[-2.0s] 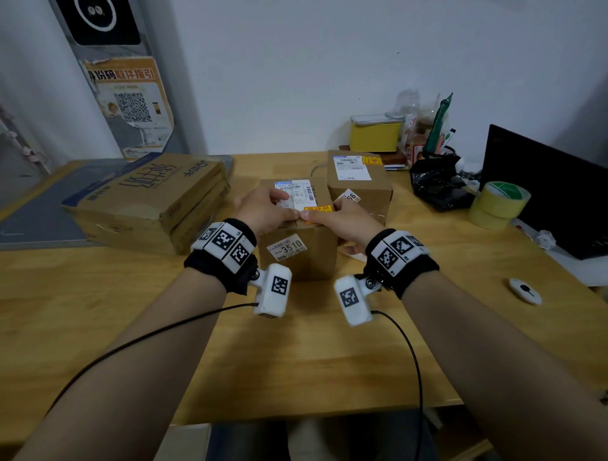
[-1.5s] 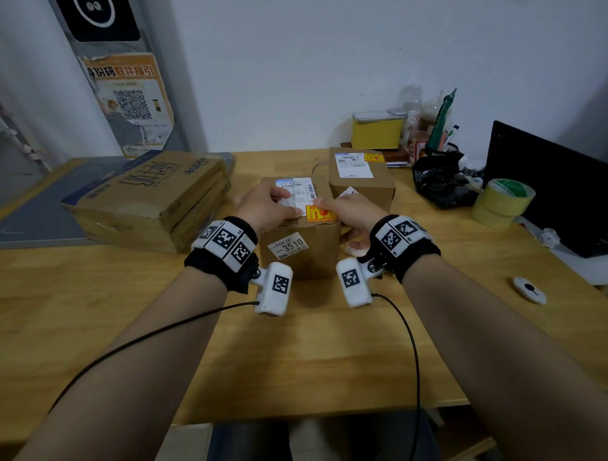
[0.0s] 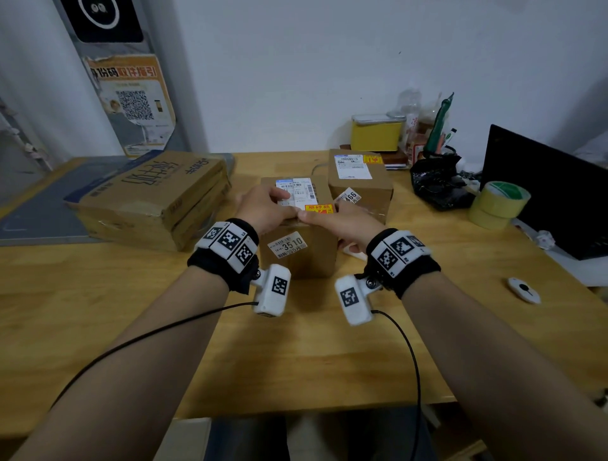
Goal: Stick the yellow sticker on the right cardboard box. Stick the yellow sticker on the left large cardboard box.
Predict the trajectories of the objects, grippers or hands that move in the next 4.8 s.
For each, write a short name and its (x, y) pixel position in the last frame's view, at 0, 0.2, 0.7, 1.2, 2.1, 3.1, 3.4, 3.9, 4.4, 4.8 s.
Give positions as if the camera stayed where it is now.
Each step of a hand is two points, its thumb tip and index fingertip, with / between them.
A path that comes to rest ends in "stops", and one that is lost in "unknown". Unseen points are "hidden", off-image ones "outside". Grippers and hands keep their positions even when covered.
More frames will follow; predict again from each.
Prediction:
small cardboard box labeled 3510: (300, 228) (299, 228) (300, 227) (299, 227) (293, 200) (302, 167) stops
large cardboard milk box with blue print: (152, 198) (152, 198) (152, 198) (152, 198) (152, 198) (152, 198) (147, 188) (180, 188) (201, 190) (235, 219)
left hand: (297, 204)/(284, 192) (299, 205)/(286, 193) (300, 208)/(288, 197) (297, 210)/(286, 194) (268, 188)/(268, 182) (243, 170)/(230, 163) (217, 190)/(182, 169) (199, 163)/(206, 163) (194, 200)/(168, 188) (225, 211)/(213, 215)
right hand: (302, 211)/(319, 216) (315, 205)/(320, 213) (328, 195)/(327, 213) (318, 196)/(326, 215) (313, 188)/(321, 197) (275, 188)/(274, 191) (245, 192)/(247, 196) (233, 187)/(239, 182) (233, 192)/(242, 189) (276, 208)/(280, 206)

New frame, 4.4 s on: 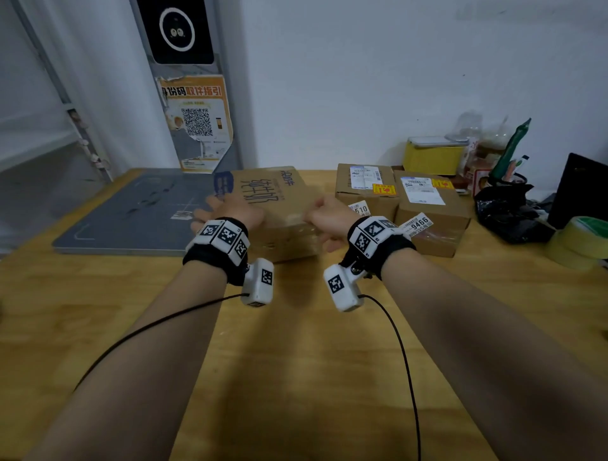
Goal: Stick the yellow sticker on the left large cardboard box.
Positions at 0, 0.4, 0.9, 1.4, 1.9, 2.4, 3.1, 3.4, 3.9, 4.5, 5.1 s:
large cardboard milk box with blue print: (266, 211) (304, 245) (323, 260) (321, 260) (361, 281) (375, 284) (381, 277) stops
yellow sticker with red print: hidden hidden hidden hidden hidden (471, 301) (459, 290) (459, 286) (454, 258) (463, 236) (443, 218)
left hand: (264, 222)/(235, 208) (300, 237)/(283, 239) (294, 229)/(276, 219) (304, 231)/(266, 225) (340, 260)/(326, 259) (423, 228)/(423, 230) (448, 237)/(457, 237) (440, 234)/(452, 236) (432, 228)/(442, 228) (431, 225)/(425, 226) (432, 210)/(426, 214)
right hand: (304, 217)/(309, 213) (349, 236)/(353, 234) (375, 250)/(379, 247) (363, 251)/(369, 246) (396, 257)/(401, 259) (451, 275)/(462, 275) (455, 303)/(480, 292) (461, 286)/(479, 280) (455, 256)/(472, 251) (470, 219)/(477, 219) (447, 210)/(448, 218)

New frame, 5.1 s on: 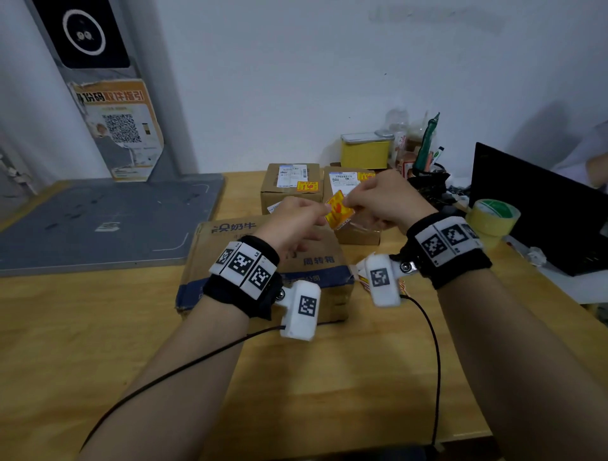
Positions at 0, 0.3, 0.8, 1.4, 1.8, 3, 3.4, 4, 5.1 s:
yellow sticker with red print: (339, 210) (315, 190) (296, 190) (286, 193) (287, 193) (297, 197) (296, 197) (297, 197) (356, 231)
white sticker backing paper: hidden hidden hidden hidden hidden hidden (306, 201) (314, 190) (356, 176)
left hand: (329, 203)/(328, 207) (306, 194)/(310, 196) (293, 203)/(297, 202) (296, 203)/(298, 202) (298, 202)/(300, 203) (300, 204)/(310, 207) (299, 204)/(307, 206) (286, 203)/(285, 207) (349, 231)/(351, 235)
right hand: (346, 202)/(349, 210) (327, 187)/(328, 194) (298, 197)/(296, 196) (299, 199)/(296, 195) (300, 199)/(297, 194) (307, 203)/(307, 203) (314, 198)/(311, 203) (330, 190)/(327, 197) (379, 175)/(374, 180)

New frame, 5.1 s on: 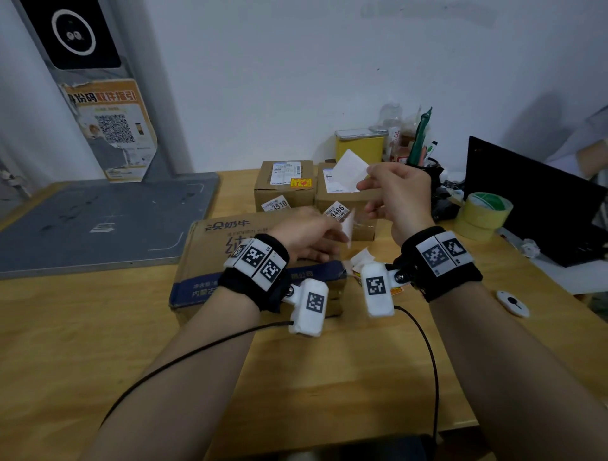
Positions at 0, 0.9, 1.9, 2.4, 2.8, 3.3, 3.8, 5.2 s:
yellow sticker with red print: (348, 226) (305, 180) (306, 223) (308, 241) (308, 241) (308, 240) (308, 241) (299, 248)
white sticker backing paper: (348, 171) (394, 307) stops
left hand: (342, 226)/(343, 230) (295, 180)/(300, 190) (282, 213)/(285, 218) (288, 230)/(294, 235) (296, 226)/(302, 230) (296, 229)/(301, 235) (294, 229)/(299, 235) (282, 214)/(284, 224)
right hand: (370, 170)/(365, 175) (303, 195)/(303, 194) (314, 215)/(325, 224) (314, 237)/(327, 241) (314, 239)/(323, 241) (313, 236)/(330, 241) (316, 238)/(334, 238) (292, 238)/(311, 247)

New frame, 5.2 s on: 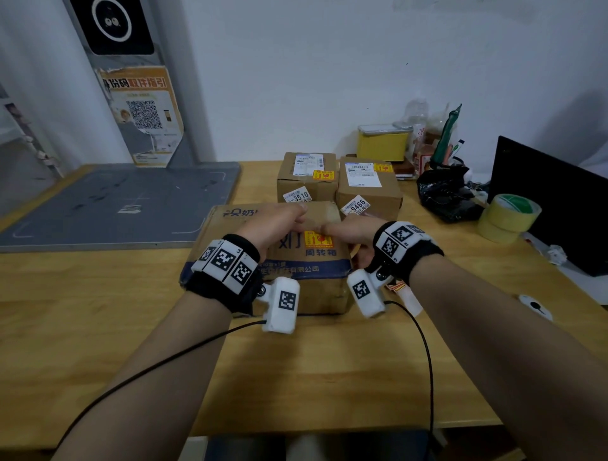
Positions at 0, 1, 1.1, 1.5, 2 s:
left hand: (306, 203)/(307, 214) (307, 214)/(312, 227) (307, 214)/(311, 228) (306, 216)/(311, 228) (306, 216)/(307, 224)
right hand: (313, 228)/(330, 239) (330, 236)/(333, 249) (332, 234)/(335, 248) (312, 240)/(333, 253) (313, 229)/(332, 250)

